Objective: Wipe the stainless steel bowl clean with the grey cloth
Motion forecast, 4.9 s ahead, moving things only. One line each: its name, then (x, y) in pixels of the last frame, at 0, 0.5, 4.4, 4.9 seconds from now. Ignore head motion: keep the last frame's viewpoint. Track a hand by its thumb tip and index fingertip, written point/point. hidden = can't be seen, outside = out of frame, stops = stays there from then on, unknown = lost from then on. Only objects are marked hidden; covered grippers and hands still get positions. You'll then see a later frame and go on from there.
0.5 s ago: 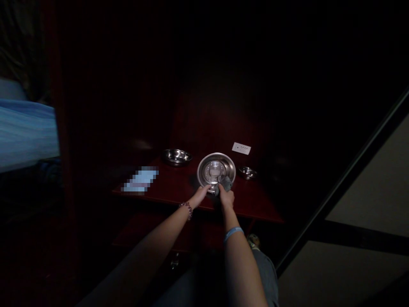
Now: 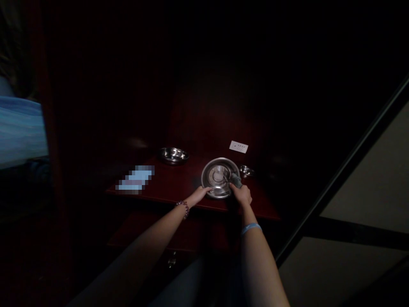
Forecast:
grey cloth: (235, 182) (238, 179) (227, 175) (218, 182)
right hand: (231, 184)/(237, 189) (234, 182)/(237, 186) (221, 184)/(224, 175) (211, 190)/(213, 184)

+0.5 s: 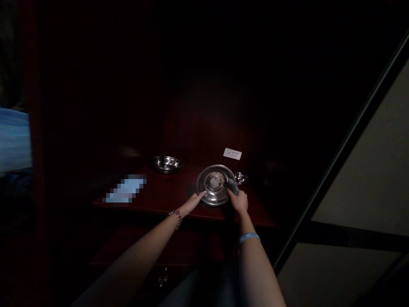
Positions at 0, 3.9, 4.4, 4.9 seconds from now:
grey cloth: (232, 187) (221, 182) (212, 190) (207, 191)
right hand: (228, 190)/(231, 193) (214, 192)/(218, 182) (205, 198)/(207, 192) (202, 202)/(202, 191)

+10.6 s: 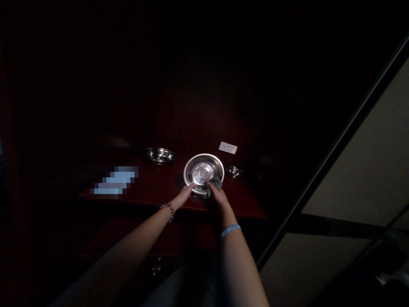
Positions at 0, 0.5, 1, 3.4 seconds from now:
grey cloth: (215, 187) (214, 186) (213, 186) (205, 186)

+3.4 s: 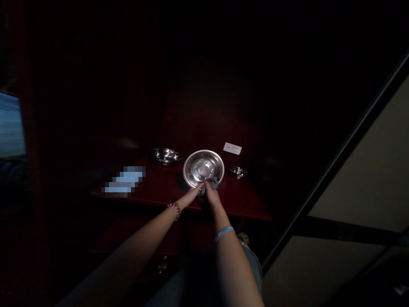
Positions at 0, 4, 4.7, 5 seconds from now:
grey cloth: (210, 186) (220, 187) stops
right hand: (205, 182)/(202, 187) (215, 186)/(214, 189) stops

